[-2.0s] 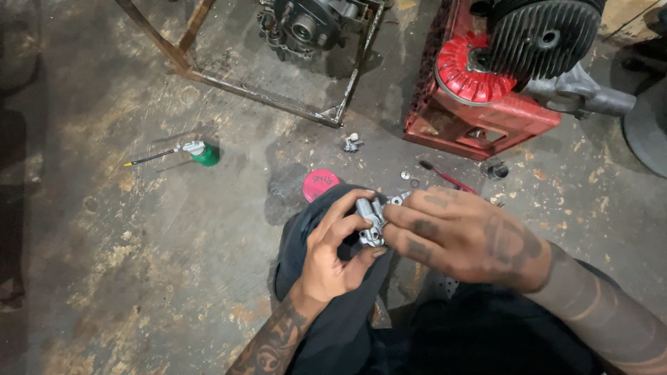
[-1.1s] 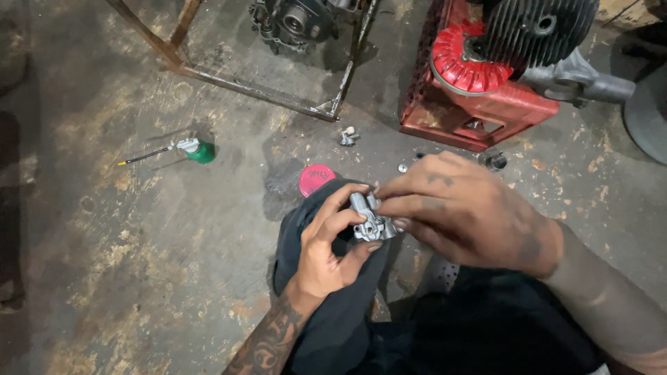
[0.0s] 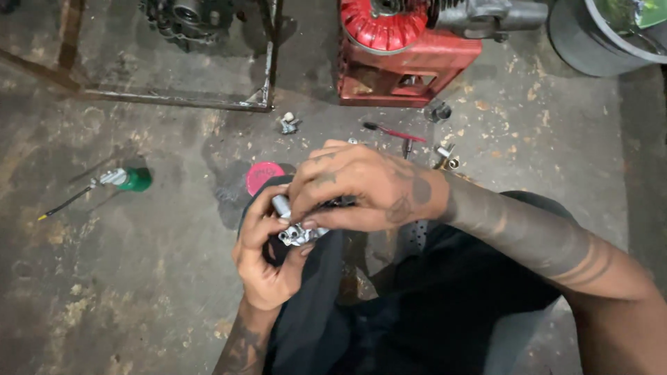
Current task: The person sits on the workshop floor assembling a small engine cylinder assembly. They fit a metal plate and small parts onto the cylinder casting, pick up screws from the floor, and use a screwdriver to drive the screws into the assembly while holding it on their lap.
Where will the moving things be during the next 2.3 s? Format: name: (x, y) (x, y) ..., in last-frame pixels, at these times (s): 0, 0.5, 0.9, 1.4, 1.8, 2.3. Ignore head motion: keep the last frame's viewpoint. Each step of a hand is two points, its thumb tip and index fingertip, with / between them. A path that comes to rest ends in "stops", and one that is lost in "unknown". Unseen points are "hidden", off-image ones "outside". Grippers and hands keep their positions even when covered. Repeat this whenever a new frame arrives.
right hand: (310, 234)/(300, 222) (318, 239)/(317, 219) (316, 238)/(310, 218) (319, 234)/(313, 223) stops

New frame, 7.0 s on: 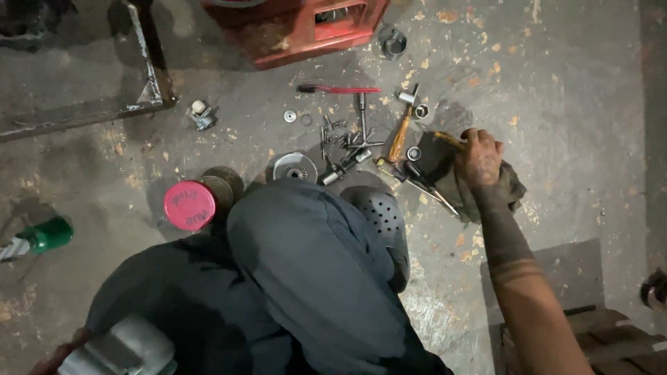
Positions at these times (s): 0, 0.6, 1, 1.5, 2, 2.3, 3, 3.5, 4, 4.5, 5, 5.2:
silver carburetor casting: (120, 351) (169, 331) (193, 319) (211, 332) (208, 349) (207, 351) (214, 346) (214, 350) (221, 346) (217, 347) (218, 343) (216, 341)
large wooden-handled screwdriver: (402, 131) (425, 131) (521, 112) hidden hidden outside hidden hidden hidden hidden hidden hidden
small orange-handled screwdriver: (448, 139) (452, 157) stops
left hand: outside/(36, 356) (110, 358)/(123, 310) (214, 348)/(160, 342) (233, 352)/(182, 349) (236, 367)/(184, 360) (238, 368)/(184, 362) (240, 365)/(193, 358) (241, 368)/(192, 362) (246, 363)/(198, 360) (246, 363)/(197, 364) (256, 351)/(200, 368) (256, 349)/(198, 369)
right hand: (454, 154)/(465, 137) (421, 144)/(427, 156) (549, 132)/(565, 113) unknown

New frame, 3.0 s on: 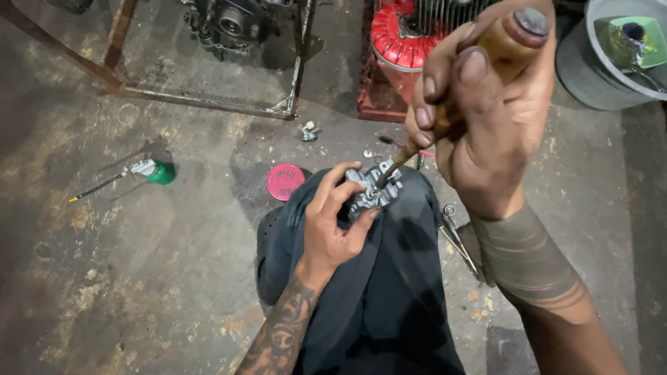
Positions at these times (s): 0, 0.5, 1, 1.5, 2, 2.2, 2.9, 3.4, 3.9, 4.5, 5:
large wooden-handled screwdriver: (459, 104) (451, 115) (453, 127) (448, 131) (432, 127) (447, 136) (465, 142) (453, 135) (463, 130) (434, 130) (444, 151)
right hand: (472, 61)/(481, 28) (489, 87)/(494, 34) (472, 86)/(493, 35) (433, 105)/(484, 53) (446, 114)/(446, 49) (436, 124)/(486, 73) (520, 143)/(496, 75) (409, 137)/(453, 75) (430, 153)/(498, 55) (435, 164)/(441, 68) (391, 165)/(458, 100)

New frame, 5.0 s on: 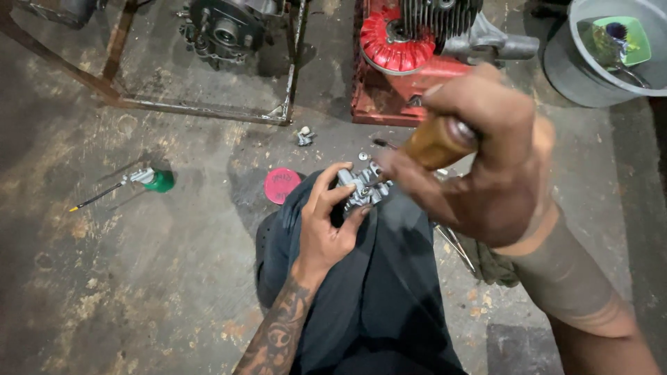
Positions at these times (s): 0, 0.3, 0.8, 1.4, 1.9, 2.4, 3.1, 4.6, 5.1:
large wooden-handled screwdriver: (427, 148) (412, 131) (432, 119) (424, 87) (425, 87) (424, 90) (415, 105) (411, 136) (408, 126)
right hand: (378, 163)/(434, 98) (412, 154)/(403, 90) (425, 127)/(439, 49) (443, 85)/outside (451, 73)/outside (446, 80)/outside (427, 96)/(434, 20) (376, 156)/(421, 73) (424, 162)/(392, 62)

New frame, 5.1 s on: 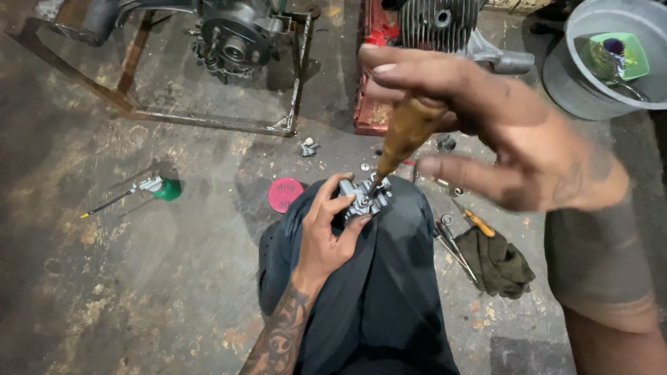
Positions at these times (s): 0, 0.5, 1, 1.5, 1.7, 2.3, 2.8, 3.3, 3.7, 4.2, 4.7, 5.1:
large wooden-handled screwdriver: (404, 135) (406, 155) (416, 141) (438, 155) (438, 149) (451, 130) (416, 136) (397, 151) (407, 172) (421, 149) (435, 171) (481, 139)
right hand: (420, 169)/(389, 77) (382, 173)/(396, 103) (424, 172)/(408, 87) (433, 174)/(454, 103) (432, 174)/(445, 101) (449, 156)/(456, 67) (420, 162)/(407, 92) (408, 184)/(380, 129) (402, 196)/(403, 145) (401, 155)/(436, 81) (488, 176)/(434, 132) (533, 154)/(534, 131)

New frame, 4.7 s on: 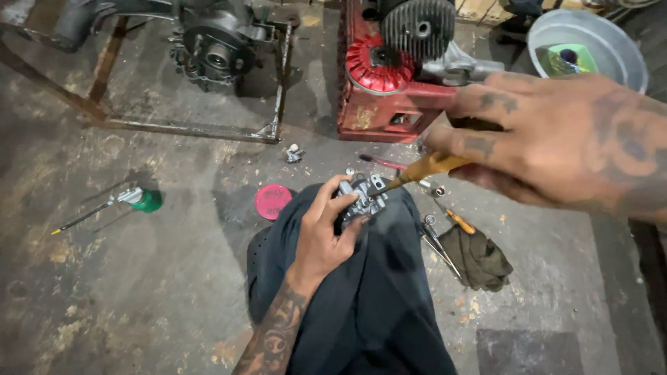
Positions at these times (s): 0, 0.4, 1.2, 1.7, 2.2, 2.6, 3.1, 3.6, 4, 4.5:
silver carburetor casting: (362, 197) (361, 198) (367, 179) (419, 168) (381, 106) (393, 84) (381, 88) (368, 92) (382, 98) (387, 110)
large wooden-handled screwdriver: (432, 165) (469, 136) (426, 137) (513, 122) (499, 137) (503, 126) (487, 152) (471, 167) (481, 181) (476, 193)
left hand: (367, 221)/(356, 197) (364, 218)/(352, 191) (386, 178)/(347, 152) (387, 130)/(428, 154) (382, 111)/(365, 78) (410, 106)/(374, 62) (385, 103)/(359, 80) (377, 110)/(352, 69) (393, 120)/(368, 74) (394, 134)/(381, 87)
right hand: (481, 168)/(431, 128) (516, 148)/(515, 127) (380, 192)/(396, 164) (439, 193)/(471, 157) (405, 141)/(434, 149) (401, 114)/(437, 125) (395, 123)/(426, 139) (383, 136)/(404, 109) (396, 142)/(423, 154) (397, 160)/(423, 164)

